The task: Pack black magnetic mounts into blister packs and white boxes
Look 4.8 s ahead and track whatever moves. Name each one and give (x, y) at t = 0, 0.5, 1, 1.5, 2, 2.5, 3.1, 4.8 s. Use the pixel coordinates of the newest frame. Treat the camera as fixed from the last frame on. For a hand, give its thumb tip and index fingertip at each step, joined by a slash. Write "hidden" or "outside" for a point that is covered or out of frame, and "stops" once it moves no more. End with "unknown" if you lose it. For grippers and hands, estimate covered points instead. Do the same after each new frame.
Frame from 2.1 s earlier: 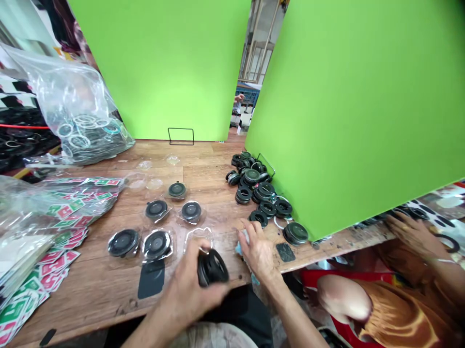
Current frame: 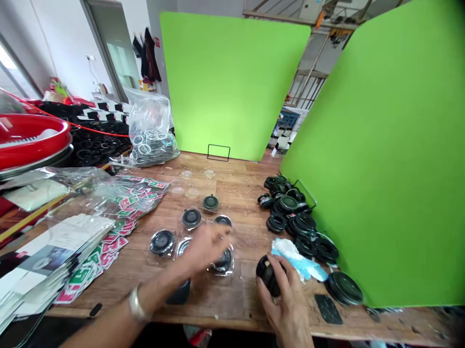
black mount in clear blister: (162, 243) (162, 243) (162, 243) (162, 243) (162, 243) (162, 240) (178, 226) (179, 215)
black mount in clear blister: (185, 248) (185, 248) (185, 248) (185, 248) (185, 248) (188, 252) (202, 240) (202, 193)
black round magnetic mount: (222, 259) (222, 259) (222, 259) (222, 259) (222, 259) (222, 259) (230, 241) (231, 216)
black round magnetic mount: (269, 275) (263, 285) (297, 290) (274, 286) (282, 271) (258, 267) (228, 211) (232, 178)
clear plastic blister tray: (222, 263) (222, 263) (222, 263) (222, 263) (222, 263) (222, 263) (230, 244) (231, 219)
clear plastic blister tray: (177, 190) (189, 193) (231, 224) (257, 275) (264, 283) (253, 269) (226, 214) (232, 180)
left hand: (229, 231)/(228, 232) (199, 201)/(196, 197) (223, 220)/(217, 224) (252, 293)/(252, 285) (251, 293)/(241, 276) (199, 272)/(192, 246) (217, 252)/(211, 226) unknown
right hand: (259, 283)/(264, 259) (255, 282)/(258, 262) (288, 281)/(297, 266) (264, 293)/(268, 264) (279, 275)/(282, 250) (247, 272)/(249, 253) (217, 216)/(221, 202) (243, 274)/(239, 265)

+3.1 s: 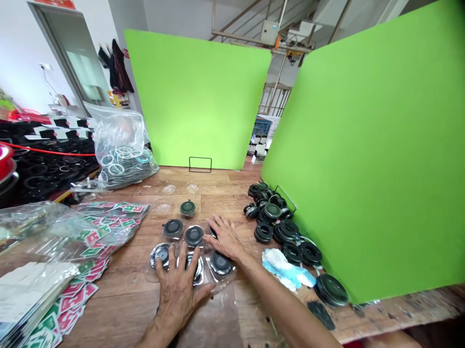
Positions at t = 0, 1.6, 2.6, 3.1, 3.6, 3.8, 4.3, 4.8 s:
black mount in clear blister: (161, 256) (161, 244) (157, 215) (161, 219) stops
black mount in clear blister: (190, 266) (184, 213) stops
black round magnetic mount: (220, 262) (218, 235) (210, 211) stops
black round magnetic mount: (215, 230) (211, 198) stops
black round magnetic mount: hidden (273, 210) (273, 210) (273, 210) (275, 210) (237, 248) (224, 275) (183, 273)
blue and white cloth: (287, 270) (287, 270) (287, 270) (287, 270) (287, 270) (287, 270) (256, 281) (288, 268)
clear plastic blister tray: (220, 266) (218, 238) (210, 214) stops
clear plastic blister tray: (214, 233) (211, 201) stops
clear plastic blister tray: hidden hidden (165, 313) (169, 257) (150, 254) stops
clear plastic blister tray: hidden (219, 279) (217, 278) (192, 253) (181, 240) stops
clear plastic blister tray: hidden hidden (259, 294) (236, 278) (216, 264) (218, 262) (217, 264) (216, 266)
right hand: (204, 236)/(207, 218) (236, 299)/(232, 290) (211, 218)/(213, 205) (191, 282)/(195, 251) (265, 214)/(269, 205) (236, 250)/(237, 233) (259, 293)/(252, 281) (234, 272)/(233, 260)

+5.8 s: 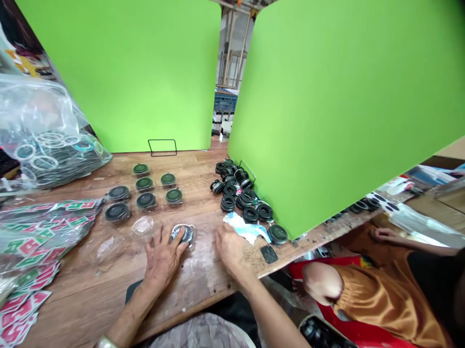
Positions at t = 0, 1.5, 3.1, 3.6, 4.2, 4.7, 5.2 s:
black round magnetic mount: hidden (128, 278) (74, 255) stops
black round magnetic mount: hidden hidden (247, 217) (187, 262) (185, 284) (49, 305) (136, 248)
blue and white cloth: (246, 228) (246, 228) (246, 228) (225, 221) (214, 255) (236, 228) (236, 228)
clear plastic blister tray: (143, 226) (143, 226) (143, 226) (143, 226) (143, 226) (110, 255) (137, 255)
left hand: (182, 240)/(184, 228) (126, 285)/(136, 262) (143, 257)/(140, 240) (198, 274)/(192, 249) (189, 295)/(190, 274) (58, 302)/(40, 287) (140, 252)/(141, 236)
right hand: (219, 231)/(215, 232) (178, 232)/(178, 224) (240, 223)/(244, 213) (213, 236)/(212, 225) (215, 234)/(212, 234) (125, 256)/(127, 263) (147, 261)/(148, 262)

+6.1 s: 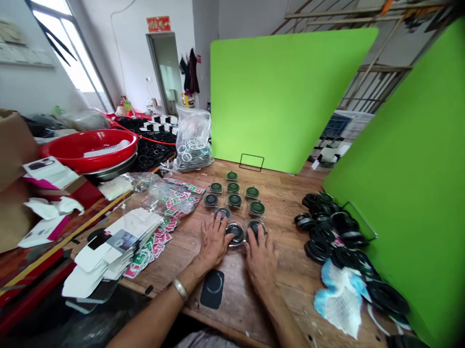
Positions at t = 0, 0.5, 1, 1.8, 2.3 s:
black round magnetic mount: (304, 221) (304, 221) (304, 221) (303, 221) (252, 275)
right hand: (247, 245)/(247, 232) (251, 279)/(250, 265) (253, 280)/(250, 265) (299, 219)/(307, 211) (311, 287)/(308, 273)

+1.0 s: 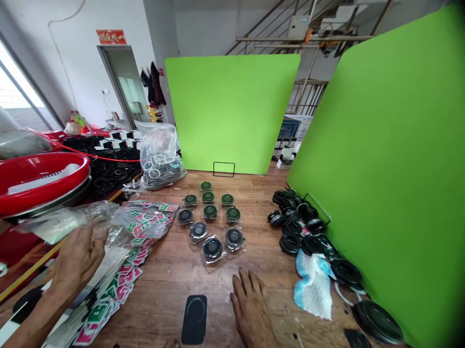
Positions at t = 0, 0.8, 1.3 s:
black round magnetic mount: (276, 219) (275, 219) (234, 290)
left hand: (113, 231)/(112, 221) (220, 291)/(222, 282) (246, 303)/(241, 285)
right hand: (237, 293)/(233, 277) (270, 218)/(276, 209) (287, 286)/(283, 271)

